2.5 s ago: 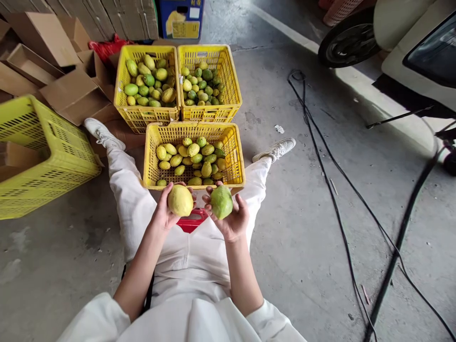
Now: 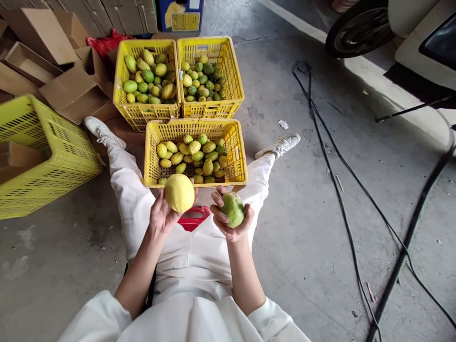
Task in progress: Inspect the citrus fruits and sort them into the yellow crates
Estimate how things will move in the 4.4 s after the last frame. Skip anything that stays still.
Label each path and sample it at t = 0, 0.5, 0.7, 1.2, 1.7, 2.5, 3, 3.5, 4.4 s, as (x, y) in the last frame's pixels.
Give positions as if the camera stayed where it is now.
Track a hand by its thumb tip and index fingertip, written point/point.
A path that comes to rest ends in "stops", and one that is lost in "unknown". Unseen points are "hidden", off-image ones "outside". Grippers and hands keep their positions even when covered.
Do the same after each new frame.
round green lemon: (232, 209) (227, 198) (221, 204) (236, 200) (226, 190) (218, 192) (213, 194) (223, 201) (228, 193)
left hand: (165, 183)/(179, 173) (174, 187)/(186, 178) (175, 187)/(188, 180) (173, 189)/(183, 175) (171, 184)/(183, 175) (166, 181)/(179, 176) (173, 186)/(185, 177) (162, 181)/(177, 173) (167, 184)/(178, 174)
right hand: (249, 203)/(224, 189) (241, 198)/(225, 179) (232, 200)/(222, 186) (249, 195)/(228, 178) (243, 192)/(239, 175) (228, 192)/(222, 176) (227, 188)/(216, 178) (236, 193)/(222, 182) (236, 190)/(226, 177)

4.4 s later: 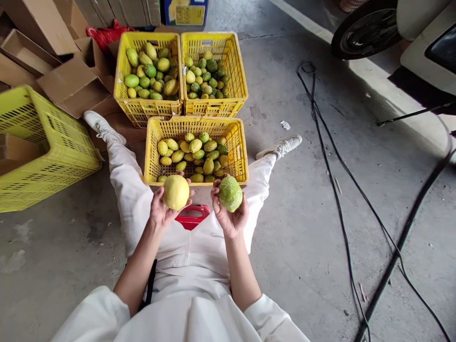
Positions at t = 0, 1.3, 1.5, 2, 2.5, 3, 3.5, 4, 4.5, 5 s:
smooth yellow lemon: (176, 192) (176, 197) (180, 204) (181, 200) (180, 190) (176, 188) (176, 200) (168, 210) (152, 93) (162, 77)
round green lemon: (230, 194) (229, 201) (221, 202) (224, 204) (228, 194) (218, 190) (201, 207) (216, 33) hidden hidden
left hand: (168, 182)/(180, 172) (169, 186)/(181, 174) (170, 192)/(188, 179) (174, 194)/(186, 176) (169, 181)/(178, 170) (164, 182)/(173, 169) (173, 187)/(178, 187) (163, 202)/(166, 202) (95, 86)/(136, 86) (45, 72)/(102, 55)
right hand: (239, 191)/(228, 177) (238, 197)/(218, 181) (235, 197)/(218, 182) (239, 200)/(219, 182) (239, 197)/(231, 175) (231, 193)/(225, 173) (200, 195)/(202, 195) (248, 125)/(239, 118) (240, 181)/(235, 175) (233, 178)/(224, 175)

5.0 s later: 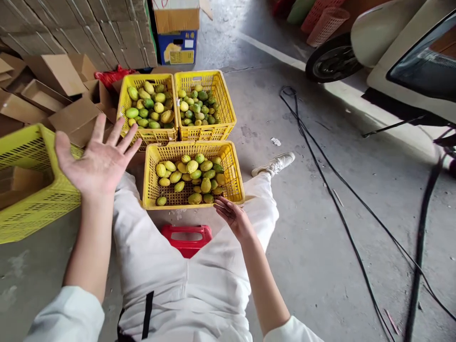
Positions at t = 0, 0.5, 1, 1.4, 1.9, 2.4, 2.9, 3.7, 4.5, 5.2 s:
large bumpy yellow-green lemon: (192, 166) (192, 166) (195, 165) (185, 176) (167, 201) (166, 207) (172, 206) (173, 210) (176, 206) (176, 206)
small oblong yellow-green lemon: hidden hidden (198, 187) (198, 183) (211, 204) (211, 213) (214, 210) (210, 210) (218, 209) (214, 208)
left hand: (59, 133)/(106, 112) (191, 152)/(193, 152) (199, 170)/(192, 163) (188, 176)/(185, 176) (156, 191)/(168, 189) (158, 198)/(170, 193) (161, 196)/(172, 192) (166, 198)/(179, 194) (162, 198)/(174, 191) (163, 199)/(174, 190)
right hand: (226, 201)/(219, 197) (196, 184)/(197, 183) (190, 190)/(192, 188) (193, 187)/(196, 180) (215, 196)/(209, 195) (219, 213)/(209, 200) (222, 207)/(214, 191) (212, 200)/(203, 198) (228, 202)/(217, 191) (227, 210)/(222, 193)

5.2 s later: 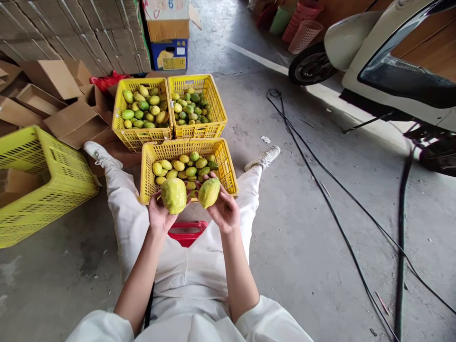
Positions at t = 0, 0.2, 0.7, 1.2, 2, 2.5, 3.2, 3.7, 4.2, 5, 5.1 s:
large bumpy yellow-green lemon: (174, 195) (169, 194) (166, 191) (173, 193) (174, 194) (166, 201) (168, 198) (171, 197) (174, 202) (167, 198) (169, 199)
small oblong yellow-green lemon: (209, 192) (212, 197) (207, 193) (214, 192) (221, 190) (219, 192) (212, 194) (215, 195) (221, 208) (217, 201) (216, 200)
left hand: (161, 189)/(172, 180) (157, 187)/(173, 180) (155, 187)/(164, 174) (162, 190)/(172, 179) (160, 188)/(170, 177) (158, 190)/(167, 183) (158, 190)/(170, 180) (159, 188)/(174, 181) (164, 190)/(177, 187) (156, 188)/(169, 180) (160, 188)/(172, 182)
right hand: (221, 192)/(216, 178) (215, 190)/(207, 181) (217, 191)/(205, 175) (220, 184)/(209, 173) (229, 188)/(223, 176) (228, 185)/(222, 178) (221, 187)/(217, 181) (218, 184)/(213, 179) (225, 191)/(222, 193) (219, 188)/(214, 183) (219, 188)/(211, 181)

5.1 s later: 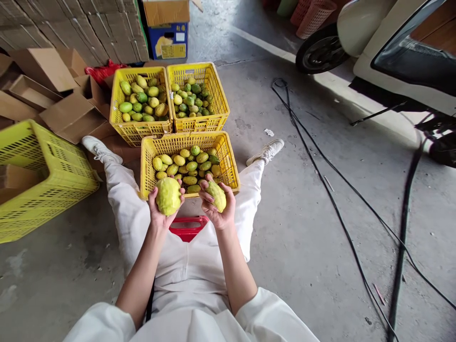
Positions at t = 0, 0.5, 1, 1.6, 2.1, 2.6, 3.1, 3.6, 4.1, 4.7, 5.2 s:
large bumpy yellow-green lemon: (168, 196) (175, 195) (167, 200) (165, 193) (169, 188) (165, 194) (163, 195) (174, 190) (167, 214) (170, 217) (145, 72)
small oblong yellow-green lemon: (217, 196) (220, 194) (229, 193) (216, 186) (217, 184) (221, 190) (216, 190) (212, 183) (201, 199) hidden hidden
left hand: (159, 184)/(171, 177) (162, 182)/(181, 176) (158, 182)/(174, 178) (151, 180)/(169, 172) (147, 181)/(164, 171) (146, 181)/(165, 174) (147, 181)/(168, 171) (156, 182)/(167, 169) (160, 203)/(163, 200) (164, 209)/(165, 208) outside
right hand: (221, 184)/(211, 176) (226, 183)/(220, 177) (236, 184)/(222, 175) (227, 185)/(220, 172) (231, 179)/(220, 173) (228, 185)/(221, 179) (217, 184)/(213, 177) (223, 185)/(216, 168) (199, 185)/(204, 187) (210, 184)/(204, 179) (214, 190)/(209, 184)

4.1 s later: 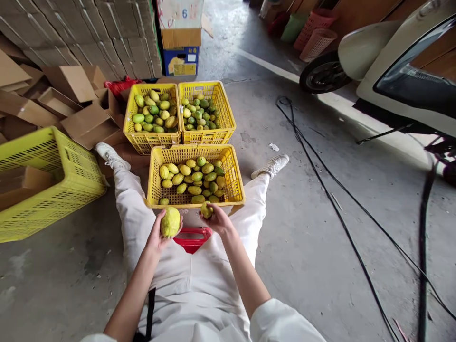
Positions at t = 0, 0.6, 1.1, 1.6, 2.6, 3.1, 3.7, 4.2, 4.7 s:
large bumpy yellow-green lemon: (170, 222) (172, 225) (160, 88) (170, 106) stops
ridged pale yellow lemon: (164, 201) (164, 201) (164, 201) (164, 201) (164, 201) (164, 201) (166, 201) (174, 199) (187, 177)
light green lemon: hidden hidden hidden (214, 199) (214, 199) (214, 199) (212, 197) (210, 196) (204, 175)
left hand: (167, 211)/(169, 208) (169, 217)/(170, 217) outside/(69, 34) (18, 105)/(77, 54) (185, 204)/(183, 207) (183, 207)/(182, 210) (179, 202)/(177, 199) (180, 195)/(176, 197) (185, 170)/(193, 170)
right hand: (206, 195)/(210, 198) (216, 196)/(210, 190) (220, 202)/(215, 196) (222, 198)/(217, 196) (216, 209)/(218, 209) (212, 206)/(217, 200) (211, 194)/(208, 193) (205, 192)/(204, 193) (209, 172)/(203, 173)

